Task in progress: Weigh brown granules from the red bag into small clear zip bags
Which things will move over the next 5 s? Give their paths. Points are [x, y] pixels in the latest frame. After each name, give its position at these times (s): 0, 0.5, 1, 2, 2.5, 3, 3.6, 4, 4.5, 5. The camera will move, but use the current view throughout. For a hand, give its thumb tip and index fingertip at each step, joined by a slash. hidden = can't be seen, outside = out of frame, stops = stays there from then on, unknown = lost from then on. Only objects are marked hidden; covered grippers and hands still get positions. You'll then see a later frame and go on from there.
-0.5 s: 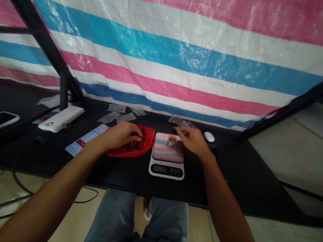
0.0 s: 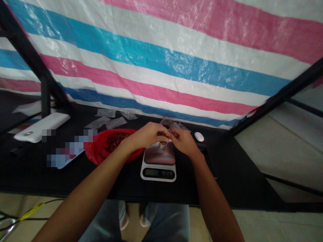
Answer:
left hand: [169, 139]/[171, 139] [166, 140]/[168, 140] [165, 142]/[170, 143] [169, 139]/[173, 138] [148, 133]/[152, 133] [126, 147]/[130, 147] [129, 144]/[132, 147] [162, 138]/[167, 141] [163, 139]/[167, 142] [164, 138]/[171, 138]
right hand: [169, 134]/[168, 138] [170, 133]/[168, 138] [172, 136]/[169, 137] [172, 139]/[168, 140] [168, 135]/[166, 136] [168, 134]/[163, 136] [169, 133]/[165, 133] [169, 133]/[166, 134] [170, 134]/[166, 135] [181, 153]/[180, 150]

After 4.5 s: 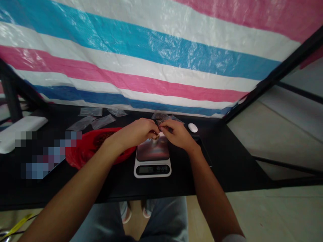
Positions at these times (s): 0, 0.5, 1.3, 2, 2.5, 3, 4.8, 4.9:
left hand: [155, 135]/[159, 137] [155, 134]/[163, 132] [142, 140]/[144, 139] [146, 132]/[149, 132] [153, 133]/[157, 131] [144, 125]/[144, 123] [123, 108]/[124, 102] unknown
right hand: [162, 128]/[158, 130] [175, 146]/[174, 144] [167, 128]/[167, 127] [157, 128]/[155, 127] [159, 128]/[156, 128] [160, 127]/[157, 127] stops

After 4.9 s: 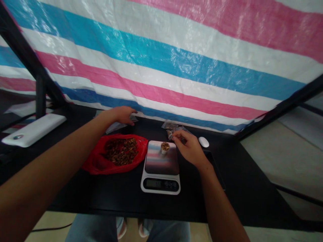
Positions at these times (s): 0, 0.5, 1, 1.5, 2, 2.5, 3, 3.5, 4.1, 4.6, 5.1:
small clear plastic cup: [165, 149] [165, 149] [165, 149] [165, 149] [165, 149] [165, 149] [165, 149] [165, 148] [168, 146] [167, 146] [165, 141]
small clear zip bag: [134, 119] [136, 123] [158, 127] [158, 136] [165, 133] [152, 137] [153, 138] [153, 146] [153, 146] [154, 146] [157, 143]
right hand: [174, 137]/[171, 138] [173, 139]/[171, 138] [176, 134]/[173, 132] [171, 139]/[171, 143] [177, 132]/[176, 136] [165, 146]/[163, 149] [166, 143]/[162, 142] [167, 153]/[166, 145] [166, 150]/[163, 143] [162, 148]/[161, 142] [166, 145]/[164, 132]

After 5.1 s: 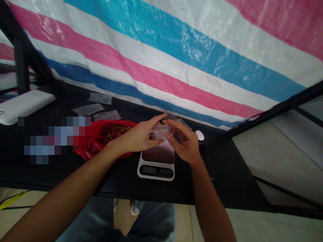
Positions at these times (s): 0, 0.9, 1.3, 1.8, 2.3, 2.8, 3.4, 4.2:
small clear plastic cup: [166, 131] [164, 137] [163, 137] stops
small clear zip bag: [158, 132] [152, 116] [146, 112] [150, 119] stops
red plastic bag of brown granules: [107, 138] [107, 138] [107, 138] [107, 138] [107, 138] [114, 142] [114, 139] [112, 140]
left hand: [163, 140]/[168, 115] [154, 119]/[156, 107] [150, 109]/[149, 109] [152, 125]/[156, 123] [119, 140]/[126, 133] [131, 124]/[137, 115] [131, 116]/[132, 117] [133, 114]/[136, 111]
right hand: [166, 135]/[165, 122] [163, 142]/[159, 131] [164, 133]/[163, 126] [165, 133]/[162, 129] [167, 130]/[164, 130] stops

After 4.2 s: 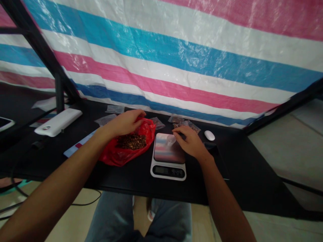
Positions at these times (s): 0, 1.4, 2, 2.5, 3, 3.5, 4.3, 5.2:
red plastic bag of brown granules: [128, 142] [137, 142] stops
left hand: [143, 120]/[145, 117] [136, 139]/[140, 143] [158, 135]/[161, 139] [169, 137]/[170, 143] [171, 138]/[172, 143] [174, 140]/[176, 144] [140, 142]/[142, 145] [144, 143]/[146, 146]
right hand: [175, 134]/[171, 134] [176, 134]/[172, 133] [177, 132]/[173, 133] [178, 133]/[174, 134] [179, 133]/[175, 134] [178, 133]/[174, 133] [181, 144]/[181, 145] [176, 133]/[176, 139]

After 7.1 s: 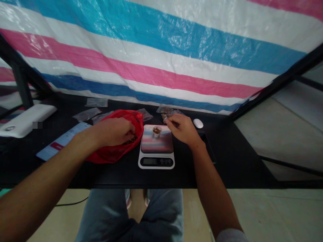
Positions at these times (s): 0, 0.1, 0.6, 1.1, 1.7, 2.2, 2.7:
left hand: [132, 136]/[131, 140] [135, 142]/[131, 142] [126, 135]/[130, 140] [128, 135]/[133, 136] [127, 133]/[130, 137] [130, 137]/[135, 136] [127, 131]/[130, 134]

